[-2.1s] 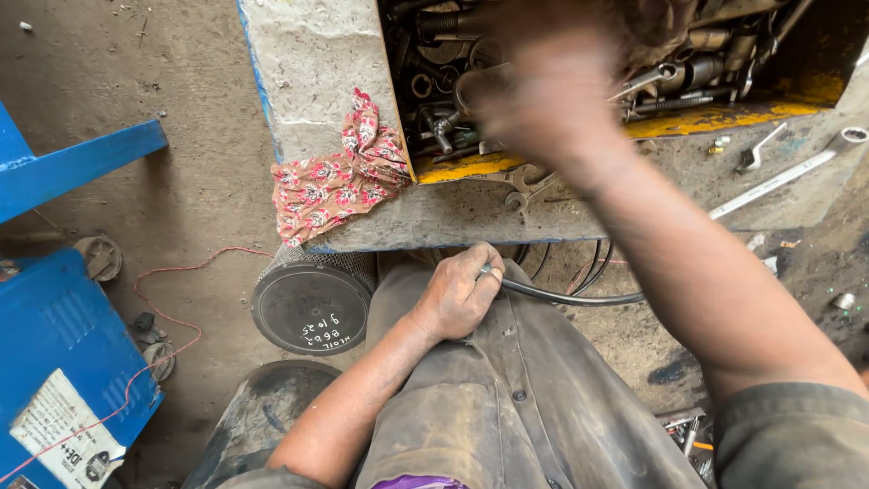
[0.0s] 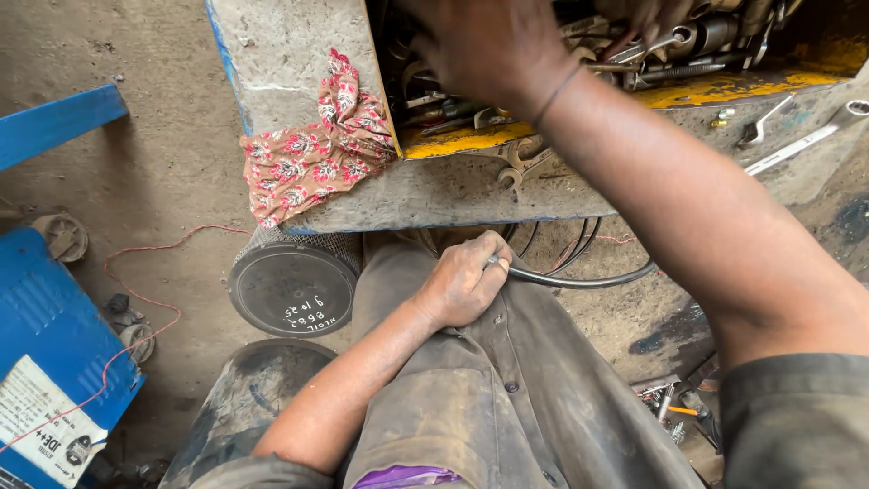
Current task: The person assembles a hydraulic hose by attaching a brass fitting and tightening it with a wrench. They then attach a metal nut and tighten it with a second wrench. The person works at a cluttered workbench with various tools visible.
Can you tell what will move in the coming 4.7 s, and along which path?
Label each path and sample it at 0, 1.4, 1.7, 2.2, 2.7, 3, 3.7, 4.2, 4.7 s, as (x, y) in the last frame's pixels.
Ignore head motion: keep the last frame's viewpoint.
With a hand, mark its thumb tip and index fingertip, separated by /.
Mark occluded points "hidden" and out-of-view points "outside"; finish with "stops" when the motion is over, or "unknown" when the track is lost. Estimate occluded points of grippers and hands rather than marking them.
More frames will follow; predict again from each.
black coiled hose with hex nut: (577, 283) (613, 291) (641, 322) (573, 316) (582, 323) (587, 327) (610, 363) (654, 364) (672, 321)
threaded metal hose fitting: hidden hidden hidden hidden hidden hidden (667, 242) (820, 343) (745, 359)
left hand: (502, 264)/(504, 261) (532, 264)/(533, 249) (546, 289)/(548, 277) (544, 300)/(545, 296) (571, 295)/(574, 294) (543, 277)/(550, 284) (537, 334)/(536, 324) (599, 349)/(597, 345) (655, 312)/(650, 312)
right hand: (423, 46)/(426, 15) (431, 52)/(428, 38) (416, 88)/(406, 70) (448, 71)/(445, 76) (472, 85)/(466, 83) (421, 90)/(422, 75) (710, 247)/(672, 229) (868, 349)/(849, 328) (743, 373)/(743, 346)

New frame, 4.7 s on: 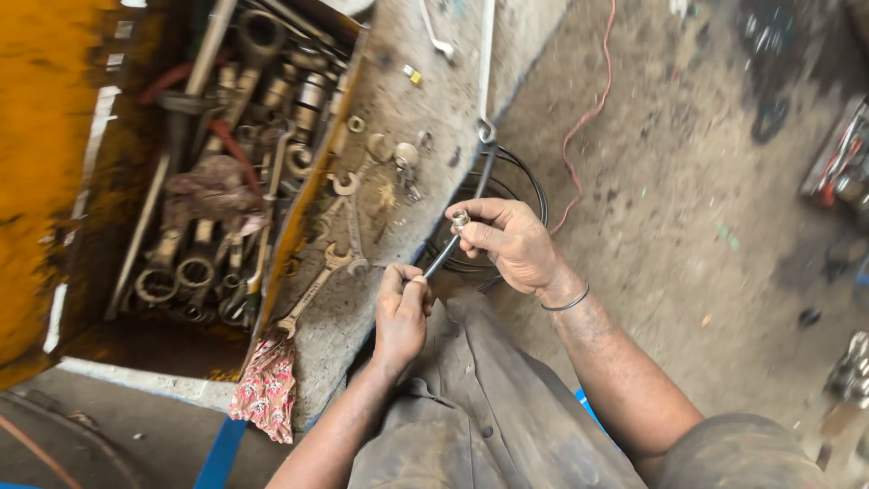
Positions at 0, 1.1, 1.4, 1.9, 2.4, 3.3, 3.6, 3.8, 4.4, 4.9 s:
black coiled hose with hex nut: (445, 254) (508, 218) (490, 238) (477, 251) (472, 250) (462, 247) (464, 246) (472, 250) (439, 252) (428, 246)
threaded metal hose fitting: (460, 219) (554, 279) (554, 290) (547, 299) (534, 297) (522, 300) (516, 298) (528, 295) (538, 306) (511, 302)
left hand: (418, 278)/(421, 280) (530, 256)/(537, 250) (517, 266)/(523, 260) (511, 276)/(516, 267) (511, 279)/(513, 271) (509, 280)/(510, 281) (506, 280)/(508, 280) (511, 281)/(515, 294) (513, 309)/(514, 294) (502, 287)/(498, 282)
right hand: (468, 229)/(452, 214) (552, 284)/(560, 277) (550, 293)/(558, 285) (543, 302)/(553, 294) (551, 287)/(528, 315) (521, 302)/(517, 307) (520, 292)/(513, 311) (535, 293)/(519, 315) (540, 307)/(539, 306) (520, 288)/(512, 308)

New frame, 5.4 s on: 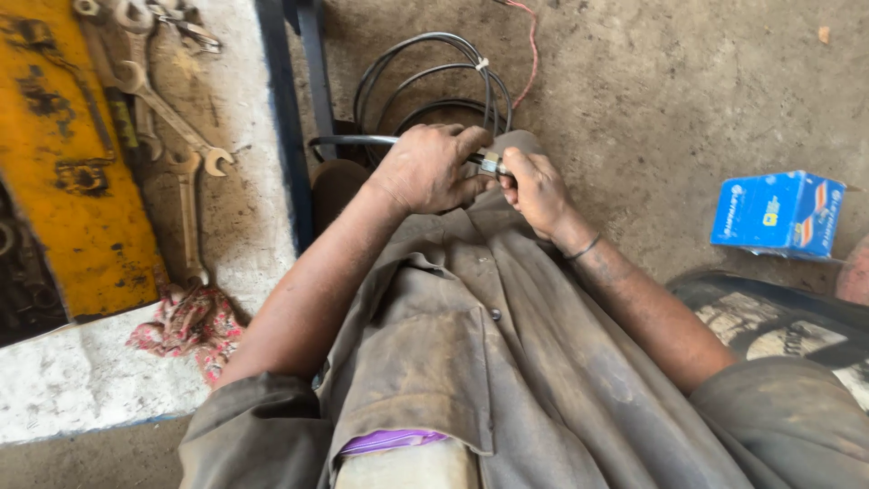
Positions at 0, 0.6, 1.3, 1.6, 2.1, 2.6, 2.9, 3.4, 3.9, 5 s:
black coiled hose with hex nut: (364, 139) (312, 106) (364, 51) (393, 31) (392, 148) (399, 22) (389, 12) (409, 9) (366, 121) (421, 146)
threaded metal hose fitting: (502, 166) outside (537, 26) (518, 91) (538, 154) (503, 206) (497, 200) (488, 189) (507, 99) (607, 117)
silver double open-end wrench: (176, 120) (176, 120) (176, 120) (176, 120) (176, 120) (176, 120) (176, 120) (322, 71) (531, 195) (620, 137)
left hand: (489, 185)/(484, 141) outside (504, 55)/(493, 26) (492, 117)/(483, 84) (518, 169)/(514, 137) (494, 217)/(492, 182) (494, 204)/(497, 173) (485, 197)/(486, 168) (484, 112)/(488, 83) (587, 152)/(585, 77)
right hand: (513, 151)/(506, 182) (498, 147)/(504, 168) (474, 219)/(480, 215) (510, 165)/(512, 159) (532, 90)/(533, 89) (287, 126)/(295, 119) (228, 131)/(236, 114) (304, 76)/(302, 67) (525, 183)/(523, 187) (608, 112)/(600, 94)

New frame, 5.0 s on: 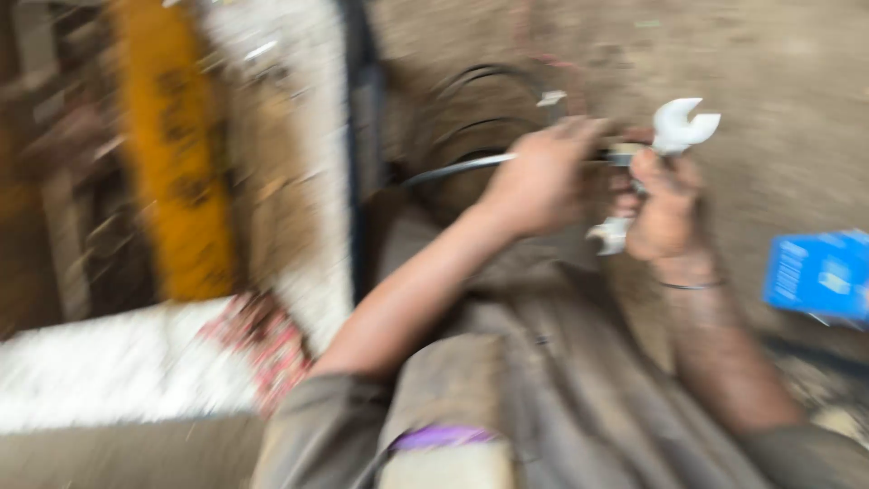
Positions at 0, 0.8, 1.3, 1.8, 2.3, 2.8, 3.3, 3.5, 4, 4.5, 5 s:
black coiled hose with hex nut: (464, 164) (513, 161) (478, 173) (460, 182) (449, 173) (451, 162) (446, 166) (452, 150) (461, 95) (437, 104) (445, 117)
threaded metal hose fitting: (638, 156) (606, 186) (549, 197) (514, 210) (514, 202) (527, 189) (523, 195) (527, 187) (550, 153) (525, 138) (535, 163)
silver double open-end wrench: (649, 177) (622, 197) (575, 202) (540, 199) (547, 199) (558, 211) (559, 202) (550, 208) (547, 198) (594, 185) (622, 152)
larger tarnished open-end wrench: hidden (264, 170) (520, 229) (513, 245) (509, 237) (532, 227) (524, 239) (538, 233) (566, 204) (547, 197) (565, 217)
left hand: (617, 185)/(621, 118) (254, 180)/(235, 174) (488, 229)/(499, 197) (497, 227)/(511, 228) (492, 180)/(502, 203) (494, 164)/(513, 188) (489, 168)/(510, 194) (497, 156)/(516, 190) (515, 115)/(548, 141) (480, 105)/(519, 125) (489, 122)/(529, 151)
right hand: (639, 153)/(633, 137) (638, 170)/(598, 176) (561, 183)/(540, 184) (521, 207)/(510, 197) (546, 202)/(532, 188) (558, 203)/(540, 200) (545, 188)/(532, 187) (539, 190)/(530, 188) (550, 171)/(524, 178) (575, 184)/(563, 157) (566, 168)/(554, 127)

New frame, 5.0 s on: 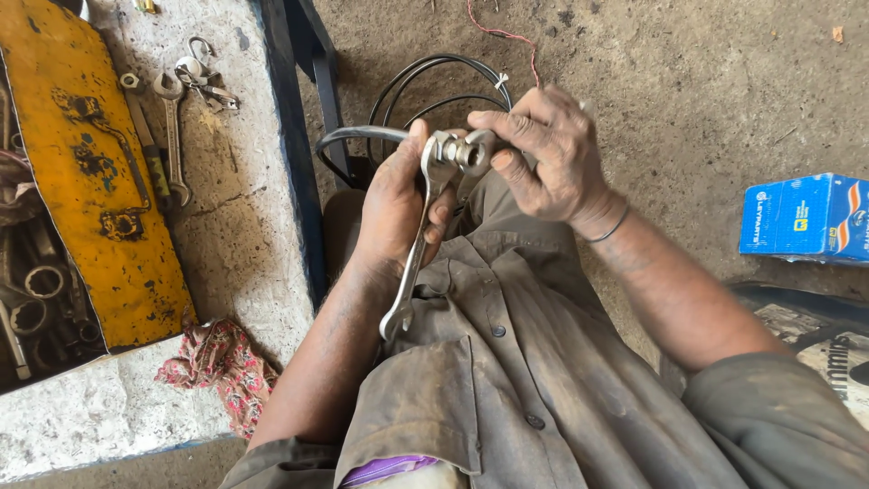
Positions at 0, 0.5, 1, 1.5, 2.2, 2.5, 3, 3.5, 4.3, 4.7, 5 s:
black coiled hose with hex nut: (364, 130) (368, 141) (373, 142) (370, 139) (370, 128) (381, 126) (418, 112) (430, 64) (404, 73) (407, 120) (411, 117)
threaded metal hose fitting: (467, 155) (466, 175) (468, 184) (467, 168) (468, 167) (475, 202) (509, 273) (501, 240) (509, 143) (511, 146) (516, 145)
silver double open-end wrench: (527, 133) (530, 128) (540, 133) (502, 182) (498, 192) (513, 227) (540, 277) (522, 252) (519, 195) (541, 170) (563, 146)
larger tarnished open-end wrench: (418, 238) (415, 251) (416, 254) (422, 245) (427, 241) (417, 270) (435, 300) (433, 299) (483, 213) (468, 209) (466, 208)
left hand: (409, 125)/(459, 144) (416, 140)/(462, 166) (419, 145)/(471, 172) (413, 139)/(464, 153) (414, 137)/(465, 151) (479, 226)/(479, 179) (491, 306)/(519, 236) (486, 244)/(507, 202) (510, 169)/(491, 112) (491, 180)/(498, 143) (496, 171)/(504, 142)
right hand: (492, 155)/(474, 115) (480, 166)/(488, 154) (491, 165)/(503, 154) (484, 181)/(480, 188) (466, 194)/(474, 199) (495, 277)/(466, 253) (502, 350)/(493, 323) (445, 312)/(438, 271) (460, 221)/(493, 135) (513, 187)/(525, 162) (520, 154)/(527, 132)

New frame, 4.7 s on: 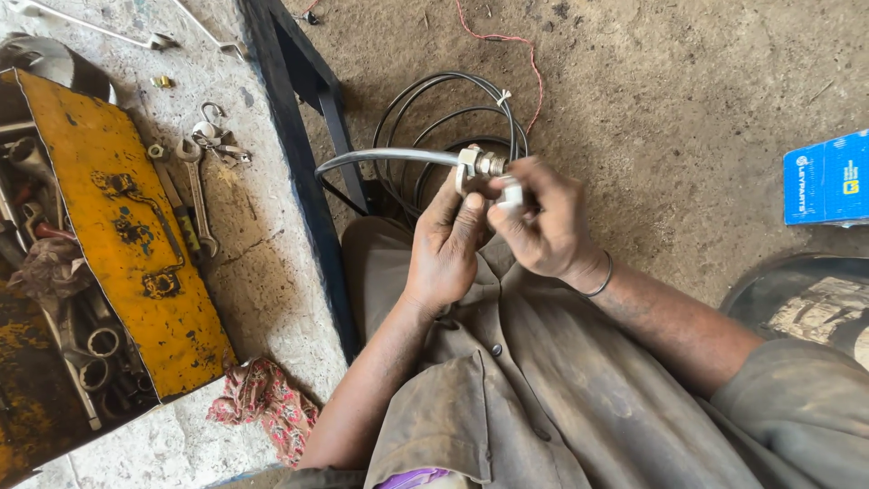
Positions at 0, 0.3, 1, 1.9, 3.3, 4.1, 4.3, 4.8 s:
black coiled hose with hex nut: (387, 153) (389, 151) (376, 152) (273, 176) (276, 128) (225, 100) stops
threaded metal hose fitting: (492, 164) (495, 164) (487, 172) (358, 155) (337, 108) (280, 61) (278, 55) (282, 51)
silver double open-end wrench: (509, 194) (530, 166) (533, 199) (478, 190) outside stops
larger tarnished open-end wrench: (458, 231) (454, 231) (453, 218) (368, 232) (319, 153) (274, 109) (281, 103) (288, 100)
long silver combination wrench: hidden hidden hidden hidden outside outside outside (366, 45)
left hand: (475, 201)/(480, 162) (478, 192)/(484, 161) (437, 150)/(483, 161) (296, 152)/(371, 135) (298, 108)/(344, 103) (249, 73)/(287, 55) (248, 64)/(286, 46) (248, 59)/(291, 47)
right hand: (496, 206)/(506, 180) (499, 173)/(504, 150) (500, 206)/(497, 183) (471, 196)/(462, 193) outside outside outside (374, 38)/(396, 72)

